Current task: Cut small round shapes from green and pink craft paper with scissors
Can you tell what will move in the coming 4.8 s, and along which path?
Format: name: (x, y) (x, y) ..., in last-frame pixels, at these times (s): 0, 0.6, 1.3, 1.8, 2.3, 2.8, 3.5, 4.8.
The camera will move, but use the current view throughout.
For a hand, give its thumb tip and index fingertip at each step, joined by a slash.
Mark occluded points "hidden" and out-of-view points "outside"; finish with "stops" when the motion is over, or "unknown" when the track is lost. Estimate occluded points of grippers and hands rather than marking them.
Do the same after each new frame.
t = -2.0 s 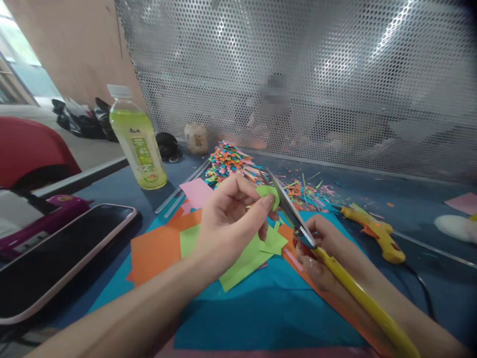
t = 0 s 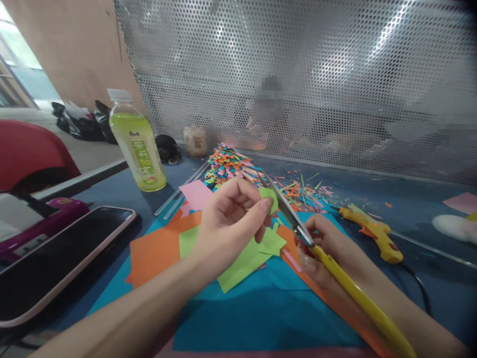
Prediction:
scissors with yellow and red handles: (314, 249) (315, 249) (315, 247) (315, 245) (315, 246) (316, 245) (315, 246) (308, 221)
small round green paper piece: (268, 199) (266, 197) (271, 198) (270, 198) (269, 195) (271, 198) (273, 199) (261, 187)
left hand: (271, 200)/(259, 209) (270, 198)/(258, 206) (274, 199)/(263, 205) (275, 200)/(262, 206) (271, 196)/(265, 204) (270, 197)/(264, 206) (272, 197)/(266, 208) (264, 187)/(262, 191)
right hand: (290, 253)/(306, 254) (292, 252)/(310, 254) (293, 250)/(305, 249) (293, 252)/(310, 251) (294, 249)/(310, 252) (293, 251)/(311, 251) (293, 247)/(314, 253) (294, 220)/(319, 222)

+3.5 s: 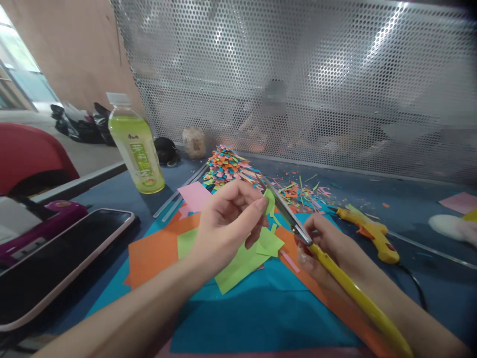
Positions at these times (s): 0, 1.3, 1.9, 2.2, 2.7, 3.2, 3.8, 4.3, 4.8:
scissors with yellow and red handles: (312, 247) (305, 222) (319, 200) (325, 204) (304, 232) (324, 256) stops
small round green paper piece: (269, 201) (258, 189) (252, 192) (255, 198) (274, 209) (287, 224) (291, 225) stops
left hand: (268, 199)/(263, 209) (261, 188)/(259, 192) (259, 193)/(258, 187) (265, 197)/(260, 192) (280, 218)/(278, 199) (292, 236)/(293, 216) (289, 233)/(297, 209) (280, 217)/(287, 212) (286, 215)/(282, 226)
right hand: (290, 248)/(310, 253) (292, 221)/(316, 223) (318, 204)/(331, 197) (312, 197)/(328, 202) (304, 237)/(307, 224) (292, 226)/(273, 233) (294, 234)/(289, 238) (301, 224)/(291, 236) (299, 227)/(304, 243)

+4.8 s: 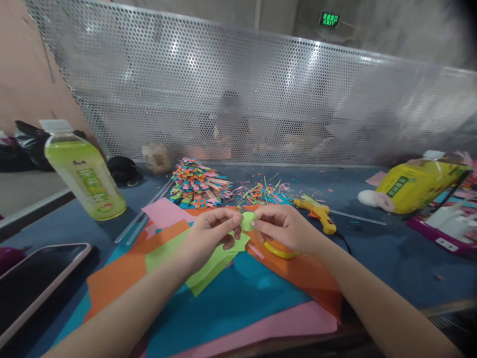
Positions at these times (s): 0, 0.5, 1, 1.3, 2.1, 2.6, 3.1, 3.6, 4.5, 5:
scissors with yellow and red handles: (272, 242) (268, 231) (269, 225) (267, 212) (260, 223) stops
small round green paper piece: (248, 221) (242, 217) (237, 215) (226, 207) stops
left hand: (242, 217)/(241, 226) (242, 215)/(238, 215) (240, 216)/(235, 216) (229, 205)/(226, 212) stops
right hand: (252, 224)/(257, 236) (261, 223)/(262, 221) (273, 225)/(275, 218) (261, 216)/(272, 210) (249, 230)/(261, 231) (250, 231)/(264, 231) stops

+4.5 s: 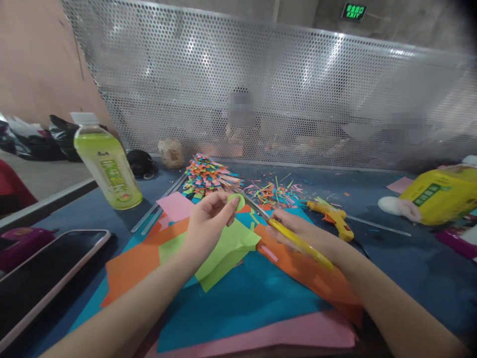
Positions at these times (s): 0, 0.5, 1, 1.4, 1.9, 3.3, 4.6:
scissors with yellow and red handles: (274, 223) (275, 222) (276, 221) (278, 222) (281, 220) (276, 208) (276, 213)
small round green paper piece: (236, 202) (237, 202) (237, 202) (238, 204) (241, 205) (244, 205) (260, 231)
left hand: (240, 199)/(236, 207) (241, 199)/(236, 208) (242, 199)/(236, 208) (246, 202)/(236, 211) (245, 202)/(239, 210) (252, 207)/(241, 207) (268, 234)/(260, 239)
right hand: (261, 229)/(279, 233) (264, 229)/(279, 232) (265, 229)/(281, 232) (268, 231)/(285, 230) (273, 230)/(290, 230) (263, 211)/(277, 206) (258, 230)/(273, 213)

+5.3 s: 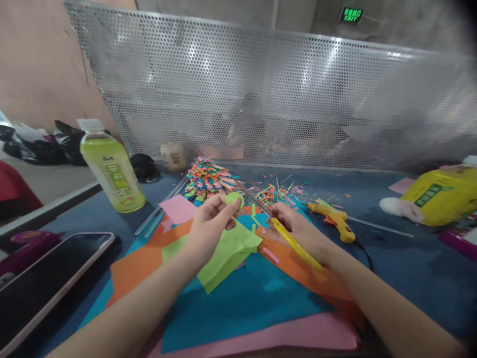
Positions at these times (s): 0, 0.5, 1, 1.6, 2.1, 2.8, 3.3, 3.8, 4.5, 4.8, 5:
scissors with yellow and red handles: (276, 222) (270, 227) (267, 228) (267, 229) (268, 229) (269, 229) (270, 227) (282, 214) (285, 231) stops
small round green paper piece: (236, 200) (235, 203) (235, 203) (235, 205) (234, 205) (234, 205) (233, 204) (231, 197) (229, 219) (224, 218) (224, 217)
left hand: (242, 199)/(236, 209) (243, 201)/(235, 213) (243, 202)/(237, 213) (243, 203)/(237, 214) (242, 203)/(237, 213) (242, 204)/(236, 214) (241, 203)/(235, 213) (237, 198)/(234, 206) (233, 209)/(231, 212) (228, 209)/(227, 211) (228, 210)/(226, 212)
right hand: (258, 233)/(272, 223) (255, 237)/(269, 233) (253, 237)/(265, 236) (251, 239)/(266, 237) (253, 239)/(266, 236) (253, 239)/(270, 237) (252, 238)/(273, 237) (269, 217)/(284, 217) (275, 223)/(279, 219) (232, 238)/(247, 229) (238, 236)/(241, 228)

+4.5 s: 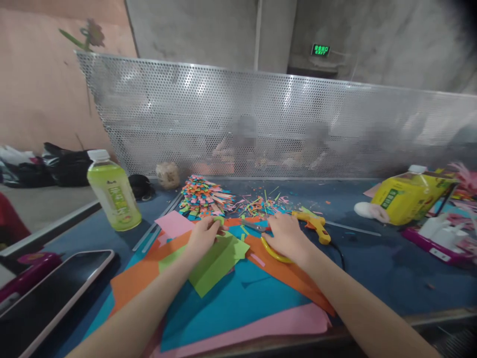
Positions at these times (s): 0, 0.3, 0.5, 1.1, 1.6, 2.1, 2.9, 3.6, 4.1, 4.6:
small round green paper piece: (221, 231) (217, 230) (217, 230) (215, 222) (220, 222) (224, 222) (234, 221) (241, 231) (232, 222) (226, 220)
left hand: (225, 222)/(223, 224) (220, 222)/(219, 224) (220, 223)/(219, 225) (218, 223)/(219, 224) (221, 221)/(221, 224) (227, 223)/(225, 219) (235, 221)/(234, 219) (241, 226)/(241, 228) (232, 221)/(234, 217) (229, 221)/(227, 222)
right hand: (262, 233)/(266, 229) (224, 249)/(238, 239) (230, 246)/(233, 239) (240, 221)/(240, 214) (260, 199)/(262, 193) (255, 202)/(256, 196) (244, 219)/(244, 223) (244, 226)/(246, 234) (263, 230)/(266, 226) (271, 233)/(271, 227)

